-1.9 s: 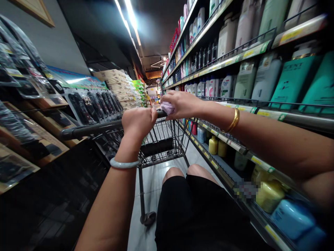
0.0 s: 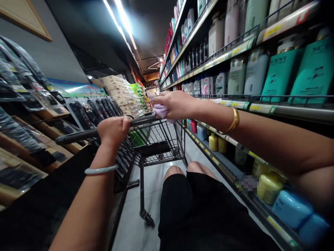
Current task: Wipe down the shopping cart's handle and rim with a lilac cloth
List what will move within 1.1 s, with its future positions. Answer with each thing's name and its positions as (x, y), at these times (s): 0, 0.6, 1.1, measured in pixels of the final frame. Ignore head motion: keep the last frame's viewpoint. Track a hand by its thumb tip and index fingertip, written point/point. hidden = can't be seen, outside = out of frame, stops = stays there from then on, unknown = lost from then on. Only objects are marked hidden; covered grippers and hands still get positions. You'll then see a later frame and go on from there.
lilac cloth: (160, 111) (158, 98) (172, 109)
black wire shopping cart: (152, 141) (156, 137) (154, 134)
left hand: (126, 117)/(124, 127) (144, 103)/(149, 111) (144, 111)/(144, 124)
right hand: (160, 115)/(153, 107) (145, 93)/(147, 93) (167, 105)/(172, 100)

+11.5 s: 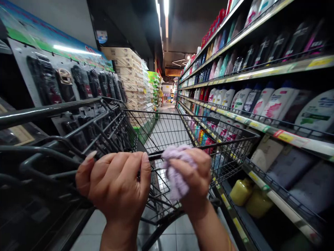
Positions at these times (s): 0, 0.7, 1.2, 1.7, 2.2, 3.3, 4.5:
lilac cloth: (177, 171) (202, 162) (191, 162) (167, 170) (172, 171) (188, 163) (171, 172)
black wire shopping cart: (154, 157) (159, 166) (149, 170) (149, 163) (155, 162) (170, 161) (168, 159)
left hand: (142, 160)/(144, 163) (144, 161)/(144, 165) (136, 152)/(133, 154) (160, 150)/(161, 149) (155, 149)/(156, 149) (166, 152)/(173, 144) (167, 148)/(169, 146)
right hand: (173, 168)/(171, 163) (195, 157)/(197, 151) (185, 158)/(186, 152) (168, 165)/(166, 161) (174, 166)/(172, 162) (188, 160)/(185, 156) (173, 171)/(169, 164)

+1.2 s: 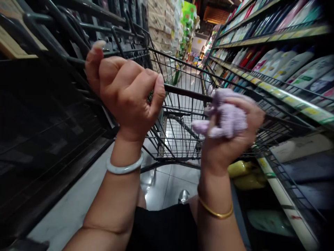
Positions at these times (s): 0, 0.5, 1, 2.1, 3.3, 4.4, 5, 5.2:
lilac cloth: (225, 116) (191, 116) (196, 121) (219, 117) (193, 122) (182, 129) (190, 131) (175, 135)
black wire shopping cart: (170, 112) (172, 104) (178, 104) (198, 108) (193, 107) (190, 112) (192, 111) (195, 112)
left hand: (160, 82)/(155, 88) (192, 89)/(189, 92) (185, 85)/(183, 91) (198, 96)/(208, 90) (199, 92)/(199, 94) (195, 89)/(189, 94) (186, 87)/(189, 83) (199, 100)/(201, 95)
right hand: (219, 110)/(225, 101) (194, 111)/(194, 105) (200, 117)/(200, 110) (221, 113)/(218, 109) (196, 121)/(194, 113) (180, 129)/(178, 126) (191, 130)/(188, 121) (175, 132)/(174, 129)

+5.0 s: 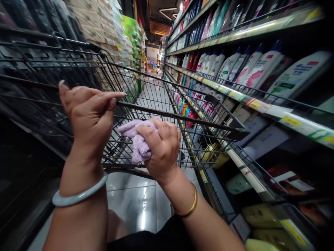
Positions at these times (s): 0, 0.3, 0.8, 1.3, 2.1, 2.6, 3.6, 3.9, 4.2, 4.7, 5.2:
lilac cloth: (139, 139) (130, 147) (134, 147) (145, 138) (156, 135) (166, 131) (171, 128) (154, 135) (153, 135) (168, 127) (158, 132)
black wire shopping cart: (136, 120) (136, 121) (141, 118) (139, 119) (134, 126) (135, 122) (139, 126) (139, 124) stops
left hand: (117, 100)/(122, 96) (134, 109)/(138, 104) (134, 110)/(139, 107) (131, 102)/(129, 109) (145, 110)/(153, 110) (146, 110)/(149, 113) (145, 111)/(149, 114) (144, 109)/(147, 113) (143, 109)/(147, 113) (144, 111)/(148, 112) (145, 112)/(147, 113)
right hand: (138, 138)/(134, 130) (128, 145)/(128, 141) (130, 145)/(130, 142) (143, 135)/(139, 128) (154, 132)/(150, 128) (163, 127)/(160, 120) (166, 127)/(162, 123) (154, 132)/(150, 130) (153, 132)/(150, 129) (162, 128)/(159, 122) (157, 131)/(154, 126)

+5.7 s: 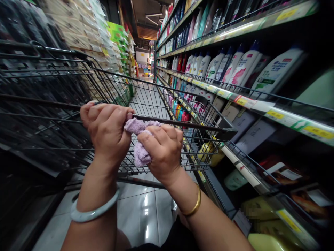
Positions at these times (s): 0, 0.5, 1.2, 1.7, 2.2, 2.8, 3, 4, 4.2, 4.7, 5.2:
lilac cloth: (141, 139) (150, 137) (163, 133) (174, 146) (190, 158) (197, 172) (196, 186) (183, 205) (191, 215) (180, 195) (180, 207)
black wire shopping cart: (126, 130) (127, 130) (125, 130) (105, 132) (104, 139) (104, 149) (113, 152) (127, 161) (121, 160) (127, 170) (125, 160)
left hand: (130, 118)/(136, 119) (131, 119)/(138, 118) (132, 115)/(134, 117) (157, 111)/(154, 113) (188, 125)/(181, 129) (184, 136)/(175, 139) (187, 144)/(177, 146) (164, 142)/(150, 158) (174, 136)/(161, 148) (237, 165)/(214, 171) (218, 159)/(196, 167)
right hand: (142, 139)/(139, 136) (148, 135)/(144, 133) (160, 137)/(156, 132) (170, 144)/(169, 143) (186, 161)/(184, 157) (189, 176)/(186, 172) (181, 194)/(180, 191) (169, 228)/(165, 219) (175, 233)/(169, 223) (173, 216)/(172, 202) (175, 225)/(172, 216)

